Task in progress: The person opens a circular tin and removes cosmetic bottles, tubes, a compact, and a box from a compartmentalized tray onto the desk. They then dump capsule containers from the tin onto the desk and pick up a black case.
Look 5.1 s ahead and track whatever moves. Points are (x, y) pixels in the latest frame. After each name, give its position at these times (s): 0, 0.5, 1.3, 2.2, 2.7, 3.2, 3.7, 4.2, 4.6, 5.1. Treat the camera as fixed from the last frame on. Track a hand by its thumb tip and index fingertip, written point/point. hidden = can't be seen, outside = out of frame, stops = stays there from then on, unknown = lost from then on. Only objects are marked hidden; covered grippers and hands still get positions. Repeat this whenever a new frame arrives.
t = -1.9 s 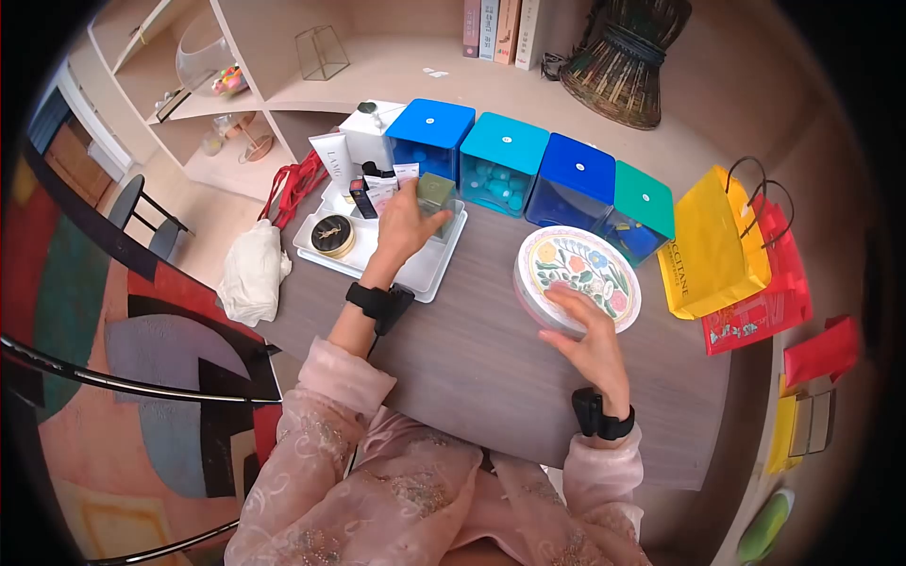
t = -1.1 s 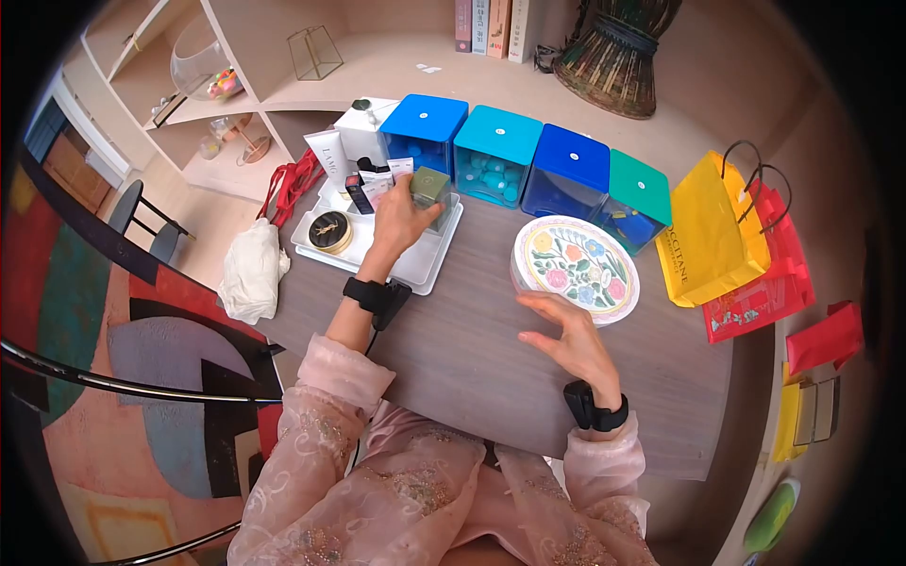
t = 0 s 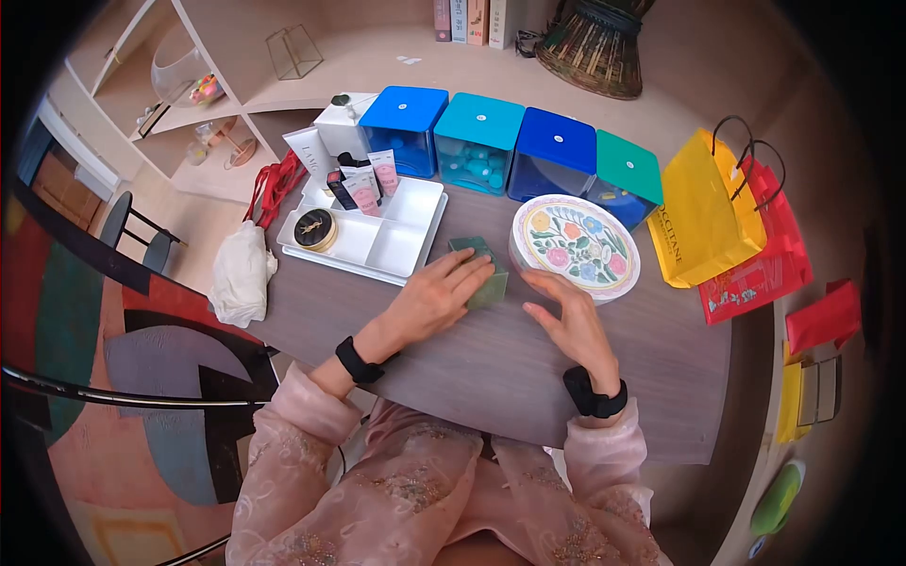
olive green box: (480, 272) (482, 288) stops
small crinkled white tube with navy cap: hidden hidden hidden hidden (474, 245) (460, 260) stops
pink and white hand cream tube: (384, 173) (384, 173) (384, 173) (384, 173) (384, 173) (392, 166) (466, 177) (495, 247) stops
navy rectangular lipstick case: (361, 163) (361, 163) (361, 163) (361, 163) (361, 163) (407, 162) (458, 163) (499, 209) stops
dark brown bottle with black cap: (347, 161) (347, 161) (347, 161) (347, 161) (347, 161) (347, 161) (347, 161) (347, 161) (347, 161) (363, 178)
left hand: (461, 303)/(491, 266) (466, 324)/(488, 301) (365, 189)/(349, 160) (430, 199)/(437, 186) (448, 238)/(440, 219) (393, 172)/(381, 162) (458, 189)/(459, 173) (462, 211)/(459, 184) (354, 181)/(343, 148) (357, 183)/(343, 159)

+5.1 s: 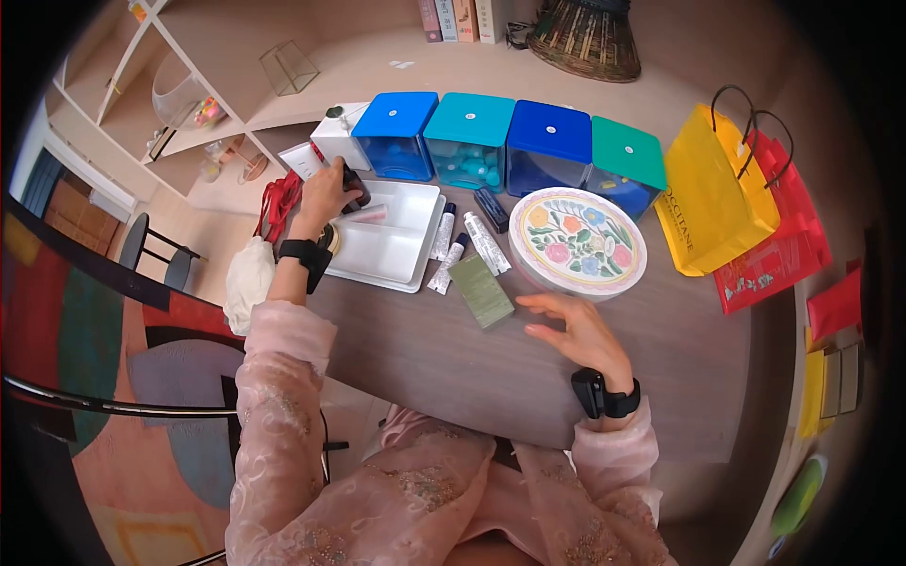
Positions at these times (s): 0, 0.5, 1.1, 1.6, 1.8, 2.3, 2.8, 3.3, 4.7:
pink hand cream tube with white cap: (364, 215) (364, 215) (364, 215) (367, 204) (398, 178) (428, 247) stops
dark brown bottle with black cap: (355, 188) (411, 163) (487, 228) (494, 234) stops
black lipstick box with pink label: (350, 200) hidden hidden (456, 223) stops
large white tube with gold cap: (303, 161) (303, 161) (303, 161) (303, 161) (303, 161) (303, 161) (308, 168) (428, 189) (494, 197)
round black and gold compact: (327, 239) (327, 239) (327, 239) (327, 239) (327, 239) (327, 239) (327, 239) (327, 239) (433, 211)
left hand: (356, 192)/(339, 171) (410, 176)/(409, 154) (466, 228)/(464, 202) (357, 203)/(360, 199) (401, 203)/(389, 198) (394, 181)/(380, 192) (330, 170)/(298, 173) (437, 198)/(432, 160) (447, 230)/(428, 191)

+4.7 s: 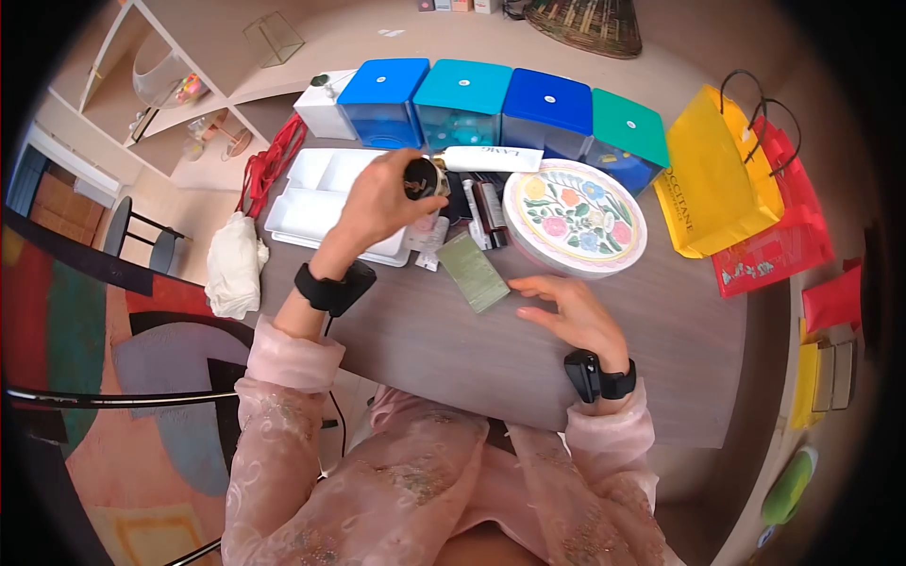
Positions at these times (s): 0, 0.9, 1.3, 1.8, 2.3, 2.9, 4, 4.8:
round black and gold compact: (423, 180) (446, 214) stops
floral tin lid: (575, 215) (575, 215) (575, 215) (577, 215) (601, 255) (600, 256) (610, 255) (709, 327)
round pink tin: (571, 231) (571, 231) (571, 231) (574, 232) (595, 270) (595, 270) (596, 270) (602, 265)
left hand: (438, 200)/(418, 160) (500, 310)/(513, 282) (496, 301)/(503, 278) (525, 249)/(517, 178) (542, 259)/(537, 216) (554, 249)/(554, 227) (544, 233)/(536, 207) (552, 285)/(570, 258)
right hand: (524, 313)/(517, 283) (531, 260)/(523, 234) (549, 273)/(533, 249) (629, 242)/(637, 229) (667, 276)/(665, 271) (671, 277)/(669, 270) (678, 274)/(680, 265) (716, 412)/(736, 391)

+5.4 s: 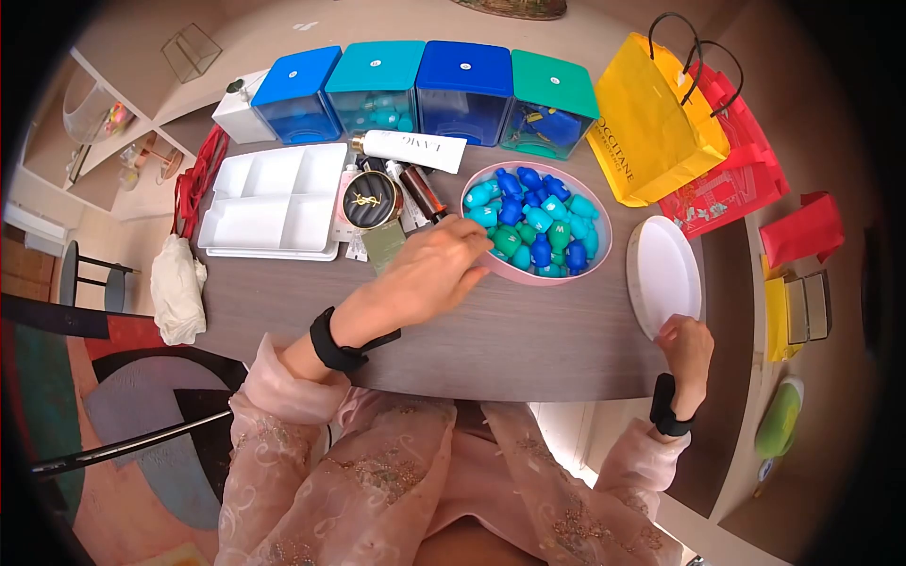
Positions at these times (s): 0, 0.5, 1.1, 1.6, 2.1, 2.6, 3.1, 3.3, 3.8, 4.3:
round pink tin: (537, 224) (536, 224) (543, 237) (547, 251) (547, 243) (543, 238) (537, 237) (531, 235) (529, 225) (520, 211)
bunch of blue and green capsule containers: (535, 222) (535, 222) (539, 234) (542, 243) (540, 231) (535, 224) (526, 222) (521, 218) (506, 200) (462, 196)
left hand: (484, 277)/(488, 249) (468, 259)/(473, 237) (472, 256)/(471, 244) (476, 290)/(476, 263) (489, 298)/(484, 265) (494, 298)/(482, 269) (494, 298)/(483, 269) (497, 298)/(484, 268) (488, 285)/(467, 250) (473, 266)/(450, 227)
right hand: (661, 338)/(670, 328) (590, 279)/(592, 265) (591, 289)/(599, 281) (605, 290)/(614, 281) (614, 260)/(623, 247) (612, 247)/(620, 231) (613, 229)/(616, 215) (647, 166)/(629, 160) (597, 175)/(559, 166) (592, 170)/(553, 160)

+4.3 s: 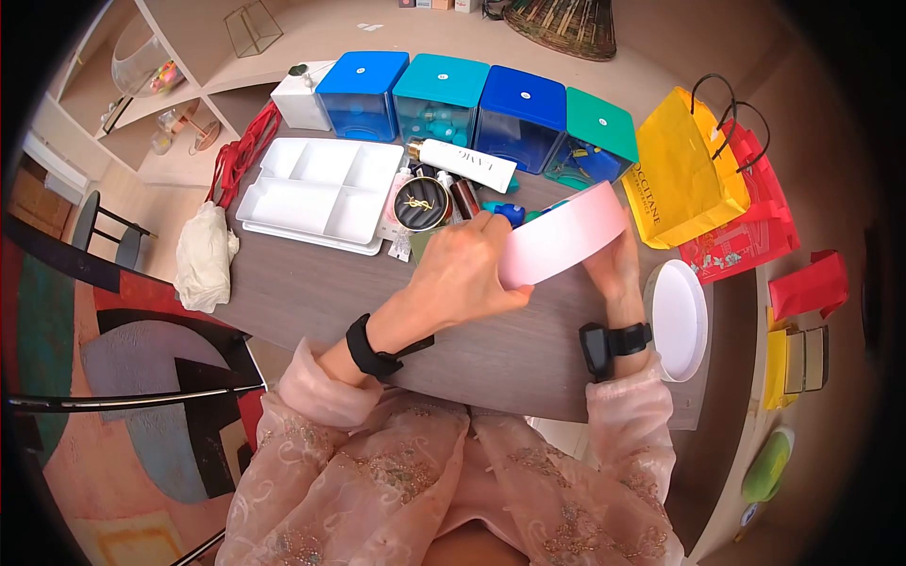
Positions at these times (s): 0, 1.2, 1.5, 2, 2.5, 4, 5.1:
round pink tin: (561, 236) (533, 215) (531, 214) (547, 227) (579, 302) (555, 337) (555, 337)
teal capsule container: hidden hidden hidden hidden (549, 281) (585, 260) (586, 246)
teal capsule container: hidden hidden hidden hidden (521, 279) (510, 299) (505, 303)
left hand: (518, 278)/(504, 239) (498, 216)/(476, 216) (494, 213)/(473, 219) (512, 240)/(485, 228) (522, 344)/(521, 299) (475, 378)/(494, 365) (483, 376)/(489, 368)
right hand: (626, 208)/(592, 195) (583, 219)/(574, 209) (581, 223)/(575, 211) (596, 228)/(582, 221) (646, 240)/(607, 230) (582, 290)/(583, 265) (533, 312)/(528, 307)

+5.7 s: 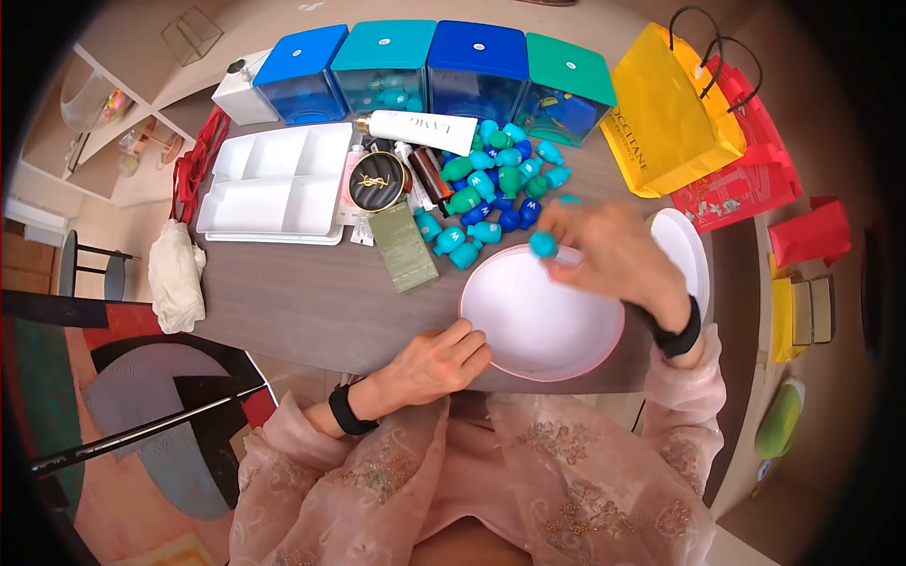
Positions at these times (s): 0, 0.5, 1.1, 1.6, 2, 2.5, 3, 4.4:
olive green box: (403, 249) (403, 249) (403, 249) (403, 249) (403, 249) (403, 249) (403, 249) (425, 282)
round black and gold compact: (377, 183) (377, 183) (377, 183) (377, 183) (377, 183) (382, 181) (381, 182) (349, 274)
round pink tin: (542, 313) (547, 316) (570, 303) (583, 291) (592, 289) stops
teal capsule container: (544, 245) (557, 218) stops
left hand: (468, 363)/(472, 357) (486, 369)/(482, 364) (508, 358)/(509, 350) (512, 352)/(529, 320) (504, 354)/(521, 321) (371, 208)/(383, 161) (364, 216)/(391, 150) (334, 298)/(355, 237)
right hand: (553, 263)/(553, 239) (567, 229)/(565, 208) (609, 242)/(607, 214) (608, 278)/(608, 242) (594, 300)/(594, 257) (577, 326)/(575, 279) (500, 354)/(489, 313) (462, 320)/(431, 275)

